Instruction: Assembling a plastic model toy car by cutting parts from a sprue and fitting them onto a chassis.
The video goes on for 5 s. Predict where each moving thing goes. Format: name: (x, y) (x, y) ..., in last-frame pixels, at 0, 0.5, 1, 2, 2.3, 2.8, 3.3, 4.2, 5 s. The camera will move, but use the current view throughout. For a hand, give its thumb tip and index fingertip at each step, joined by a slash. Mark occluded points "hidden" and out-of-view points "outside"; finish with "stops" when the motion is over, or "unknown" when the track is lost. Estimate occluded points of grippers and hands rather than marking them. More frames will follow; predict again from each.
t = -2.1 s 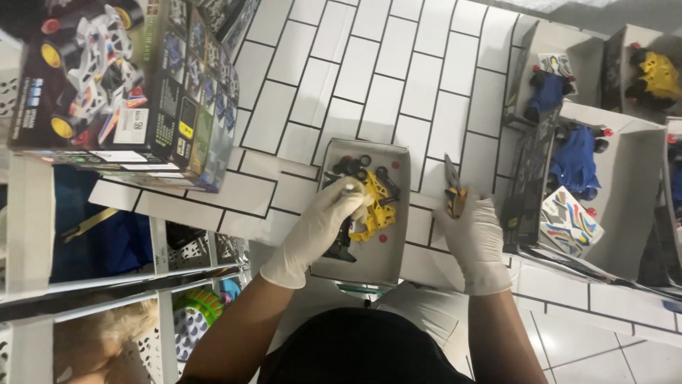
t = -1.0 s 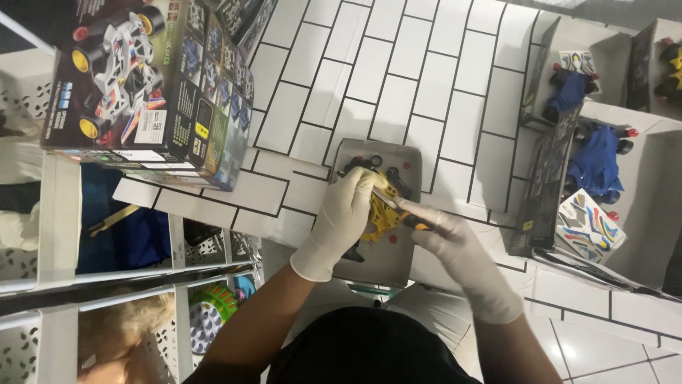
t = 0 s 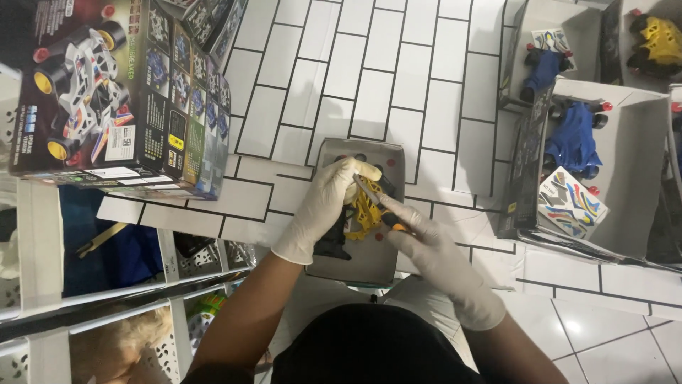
orange-handled pliers: (384, 208) (394, 210) (374, 212) (379, 206) (437, 185) (442, 193) stops
black toy car chassis: (334, 235) (334, 235) (334, 235) (334, 235) (334, 235) (319, 209) (336, 185) (324, 168) (297, 163)
left hand: (359, 163)/(378, 174) (370, 164)/(384, 173) (345, 160)/(372, 162) (357, 163)/(366, 151) (347, 170)/(336, 145) (327, 236)/(302, 204) (277, 211)/(253, 182) (316, 182)/(366, 163) (297, 150)/(332, 146)
right hand: (383, 241)/(376, 200) (388, 234)/(377, 194) (378, 241)/(374, 195) (384, 231)/(384, 192) (431, 211)/(440, 173) (363, 189)/(355, 167) (372, 169)/(372, 172) (351, 211)/(355, 173) (371, 197)/(365, 190)

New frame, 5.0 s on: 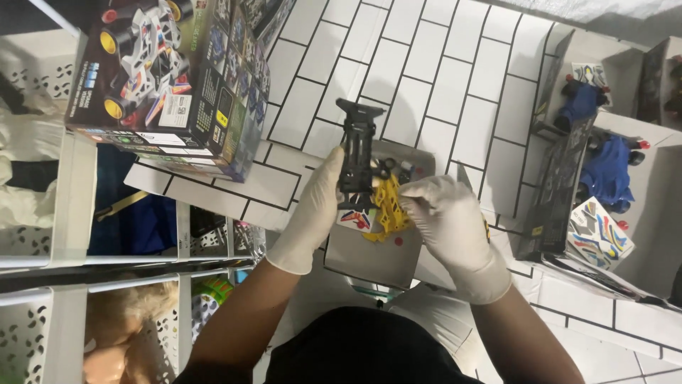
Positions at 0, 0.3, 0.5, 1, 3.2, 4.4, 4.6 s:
black toy car chassis: (357, 153) (375, 174) (381, 176) (401, 172) (370, 192) stops
left hand: (354, 141)/(379, 143) (375, 149)/(383, 162) (373, 155)/(371, 167) (388, 166)/(381, 165) (208, 59)/(198, 27) unknown
right hand: (403, 199)/(399, 192) (388, 204)/(379, 180) (383, 208)/(377, 187) (389, 203)/(390, 188) (619, 288)/(605, 272) unknown

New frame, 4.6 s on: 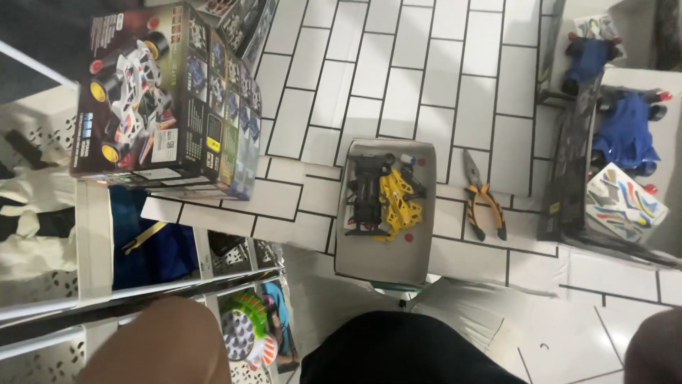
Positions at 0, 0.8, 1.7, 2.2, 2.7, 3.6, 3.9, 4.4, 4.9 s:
grey cardboard box tray with parts: (386, 211) (411, 197) (433, 175) (317, 156) (370, 162) (376, 217) hidden hidden hidden
printed toy car box lid: hidden (411, 262) (428, 253) (423, 182) (496, 123) (372, 150) (372, 161) (384, 158) (390, 157)
left hand: (201, 276)/(178, 237) (367, 207)/(363, 202) (379, 180)/(380, 178) (276, 155)/(274, 152) (341, 172)/(318, 152) (339, 185)/(326, 165) (361, 254)/(326, 207) (360, 229)/(338, 211) (363, 228)/(357, 198)
right hand: (609, 245)/(610, 224) (446, 203)/(455, 205) (484, 179)/(492, 180) (385, 234)/(383, 204) (539, 206)/(541, 196) (422, 194)/(423, 176) (437, 198)/(428, 196) (441, 200)/(437, 205) (437, 208)/(435, 205)

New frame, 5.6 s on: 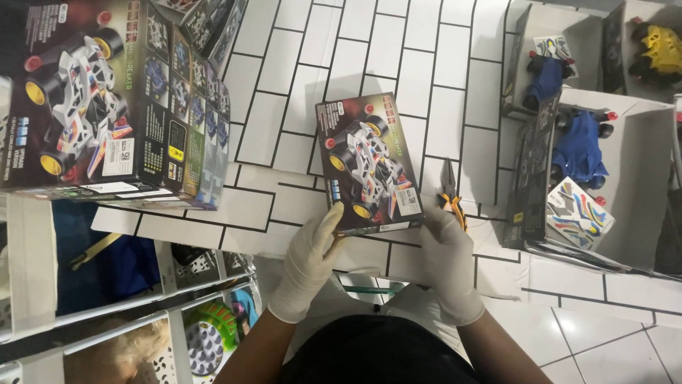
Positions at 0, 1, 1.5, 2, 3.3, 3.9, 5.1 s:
left hand: (341, 235)/(338, 211) (342, 233)/(344, 214) (338, 234)/(342, 211) (336, 229)/(334, 226) (331, 231)/(328, 221) (332, 227)/(330, 224) (346, 229)/(329, 182)
right hand: (420, 228)/(421, 206) (415, 204)/(420, 192) (415, 212)/(418, 200) (343, 227)/(322, 209) (341, 229)/(330, 217) (341, 229)/(325, 214) (371, 231)/(393, 167)

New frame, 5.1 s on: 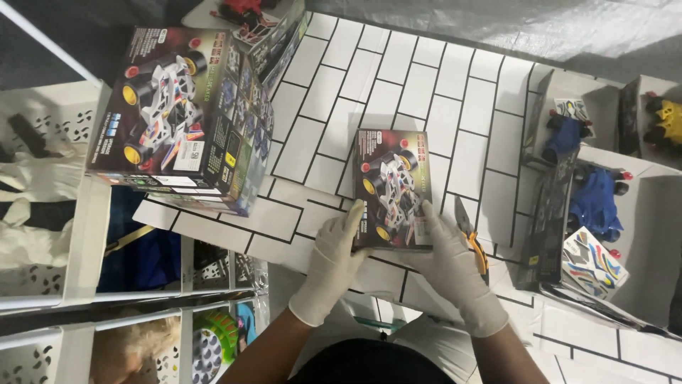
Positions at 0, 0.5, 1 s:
printed toy car box lid: (393, 189) (254, 109) (139, 84)
left hand: (370, 251)/(361, 205) (225, 199)/(183, 160) (80, 158)/(52, 129)
right hand: (394, 256)/(420, 198) (308, 214)/(309, 143) (195, 173)/(176, 116)

